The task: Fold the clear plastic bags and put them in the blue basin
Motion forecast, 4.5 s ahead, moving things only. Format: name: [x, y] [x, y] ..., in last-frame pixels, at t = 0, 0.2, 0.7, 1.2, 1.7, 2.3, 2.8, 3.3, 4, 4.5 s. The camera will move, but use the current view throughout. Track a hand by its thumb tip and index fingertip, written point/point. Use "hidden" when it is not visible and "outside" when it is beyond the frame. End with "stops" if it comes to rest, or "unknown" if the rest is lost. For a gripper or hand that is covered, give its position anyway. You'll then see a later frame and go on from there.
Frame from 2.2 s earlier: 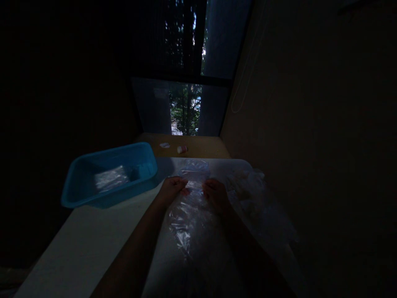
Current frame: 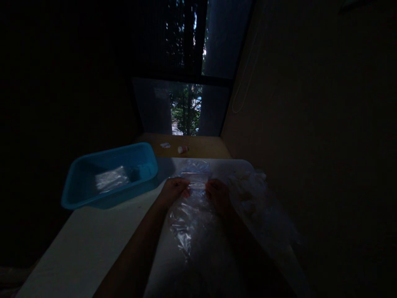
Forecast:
right hand: [206, 184]/[207, 188] [205, 183]/[208, 189] [205, 184]/[207, 189] [206, 183]/[209, 172] [206, 184]/[208, 173] [206, 184]/[208, 174] [205, 185]/[208, 174] [204, 185]/[207, 192] stops

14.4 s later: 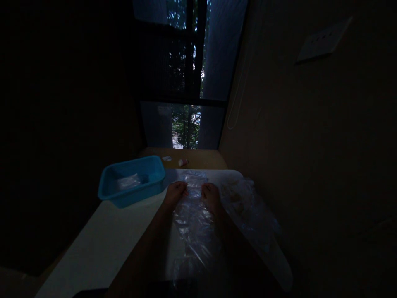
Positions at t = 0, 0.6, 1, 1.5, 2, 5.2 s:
small clear plastic bag: [195, 186] [196, 181] [198, 172] [178, 167] [134, 172] hidden
blue plastic basin: [132, 180] [132, 180] [132, 180] [135, 181] [146, 182] [154, 180]
left hand: [188, 183]/[187, 188] [190, 182]/[189, 185] [187, 173]/[188, 171] [110, 173]/[110, 165] [124, 180]/[126, 173] [129, 179]/[131, 171]
right hand: [202, 186]/[203, 192] [202, 179]/[203, 183] [205, 175]/[206, 180] [190, 169]/[191, 176] [152, 171]/[152, 175] unknown

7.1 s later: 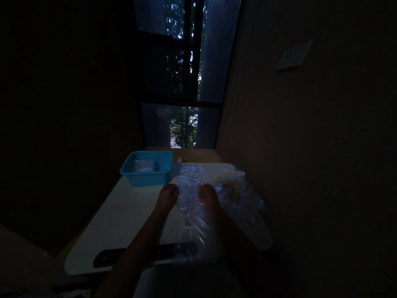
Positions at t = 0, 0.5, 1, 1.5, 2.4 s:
large clear plastic bag: [189, 199] [191, 199] [193, 203] [191, 210] [193, 204]
left hand: [177, 190]/[179, 193] [176, 192]/[180, 190] [184, 187]/[185, 190] [183, 196]/[185, 201] unknown
right hand: [202, 193]/[198, 191] [203, 186]/[201, 189] [197, 180]/[195, 182] [196, 187]/[195, 187] [198, 169]/[195, 171]

